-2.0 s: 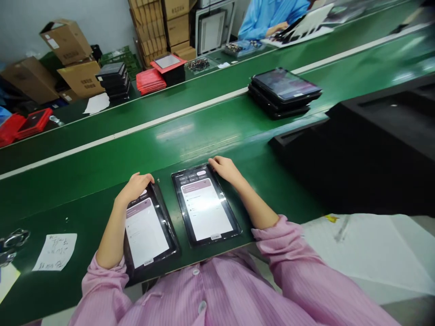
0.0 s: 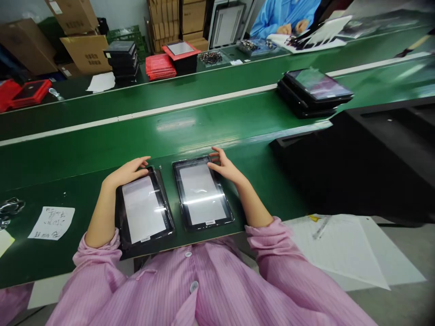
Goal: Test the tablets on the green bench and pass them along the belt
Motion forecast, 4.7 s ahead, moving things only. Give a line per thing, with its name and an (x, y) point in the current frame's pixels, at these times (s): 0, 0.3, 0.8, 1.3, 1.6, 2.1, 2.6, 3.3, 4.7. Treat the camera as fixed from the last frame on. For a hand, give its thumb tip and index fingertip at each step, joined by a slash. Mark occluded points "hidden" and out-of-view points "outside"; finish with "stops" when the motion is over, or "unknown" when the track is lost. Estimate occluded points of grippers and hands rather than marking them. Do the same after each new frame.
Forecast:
left hand: (148, 172)/(150, 158) (151, 200)/(156, 164) (145, 194)/(158, 179) (144, 194)/(158, 182) (143, 193)/(157, 179) (142, 194)/(158, 179) (143, 194)/(157, 175) (142, 194)/(159, 167) (144, 194)/(150, 165)
right hand: (206, 165)/(210, 148) (209, 183)/(213, 160) (216, 179)/(216, 171) stops

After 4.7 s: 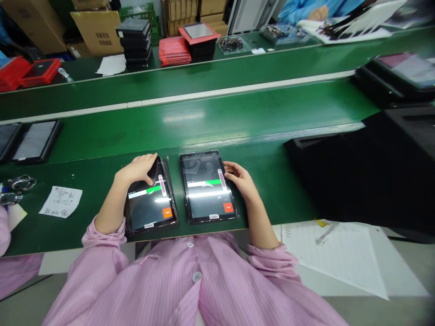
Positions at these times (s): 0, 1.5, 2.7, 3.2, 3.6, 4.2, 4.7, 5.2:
black tablet with screen film: (150, 197) (149, 193) (130, 213) (130, 213) (130, 213) (149, 202) (185, 189) (213, 173)
black tablet with screen film: (207, 186) (206, 184) (201, 166) (196, 163) (196, 185) (149, 194) (186, 182) (214, 169)
left hand: (150, 182)/(158, 155) (135, 218)/(121, 182) (171, 167)/(168, 152) (200, 186)/(193, 180) (179, 198)/(178, 177) (114, 196)/(117, 183) (151, 170)/(159, 162) (180, 162)/(180, 154)
right hand: (224, 174)/(223, 164) (202, 225)/(197, 207) unknown

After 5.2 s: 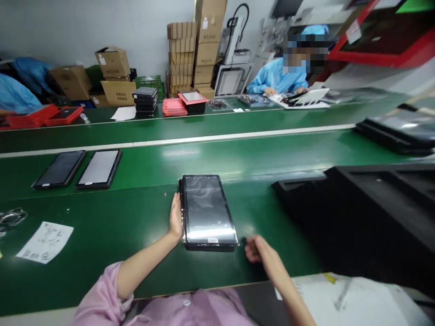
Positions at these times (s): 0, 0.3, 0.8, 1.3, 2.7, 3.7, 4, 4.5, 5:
black tablet with screen film: (206, 216) (209, 211) (184, 171) (232, 173) stops
black tablet with screen film: (208, 210) (212, 205) (191, 160) (258, 158) stops
black tablet with bright screen: (99, 168) (99, 168) (99, 168) (105, 168) (138, 179) (191, 220) (193, 217) (186, 216) (185, 217)
black tablet with dim screen: (60, 169) (60, 169) (60, 169) (60, 169) (87, 167) (134, 189) (141, 211) stops
left hand: (176, 199)/(177, 191) (183, 200)/(183, 190) (169, 186)/(171, 180) (99, 180)/(104, 174) (85, 175)/(92, 174) (136, 219)/(131, 216) (137, 254)/(141, 250) (126, 237)/(117, 223) (127, 235)/(119, 219)

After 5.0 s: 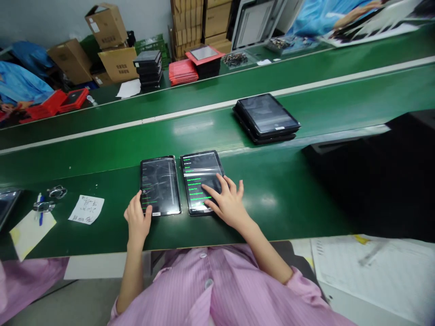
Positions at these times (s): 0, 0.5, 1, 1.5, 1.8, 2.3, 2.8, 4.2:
black tablet with bright screen: (203, 182) (205, 181) (203, 182) (206, 182) (207, 182) (208, 193) stops
black tablet with dim screen: (160, 186) (160, 185) (160, 186) (160, 185) (160, 185) (160, 193) (159, 205) (160, 206)
left hand: (149, 204)/(141, 191) (147, 204)/(137, 191) (147, 202)/(139, 188) (148, 195)/(143, 182) (140, 183)/(138, 171) (165, 159)/(166, 163) (167, 176)/(164, 172) (168, 168)/(170, 164)
right hand: (206, 199)/(203, 186) (213, 195)/(215, 182) (205, 193)/(205, 179) (210, 173)/(211, 158) (223, 144)/(213, 138) (214, 150)/(203, 154) (219, 164)/(210, 168) (222, 162)/(212, 162)

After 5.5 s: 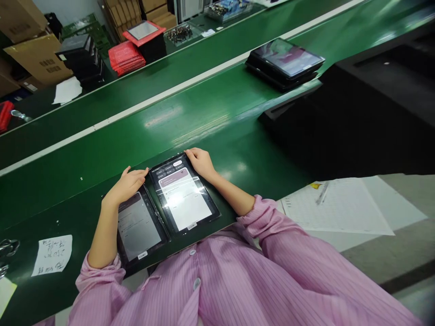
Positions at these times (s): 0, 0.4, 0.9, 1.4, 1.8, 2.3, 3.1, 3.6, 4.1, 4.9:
left hand: (145, 176)/(151, 170) (143, 175)/(149, 170) (135, 186)/(140, 168) (132, 183)/(134, 164) (139, 215)/(139, 178) (137, 208)/(146, 185) stops
right hand: (185, 149)/(183, 159) (191, 143)/(178, 149) (179, 158)/(176, 163) (182, 164)/(179, 142) (192, 181)/(191, 158) (193, 176)/(192, 166) (193, 176)/(194, 168) (194, 176)/(191, 166) stops

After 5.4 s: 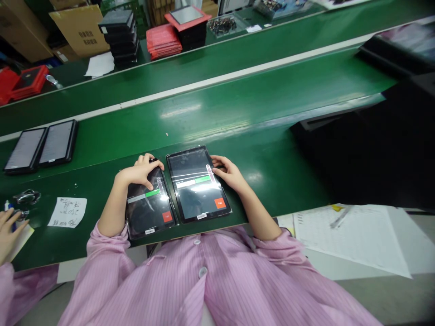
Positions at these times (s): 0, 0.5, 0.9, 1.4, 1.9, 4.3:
left hand: (154, 189)/(162, 171) (157, 182)/(157, 169) (152, 188)/(162, 170) (150, 188)/(163, 168) (125, 217)/(127, 201) unknown
right hand: (212, 170)/(209, 158) (212, 169)/(209, 158) (212, 170)/(209, 158) (212, 169)/(209, 158) (211, 203)/(201, 197) unknown

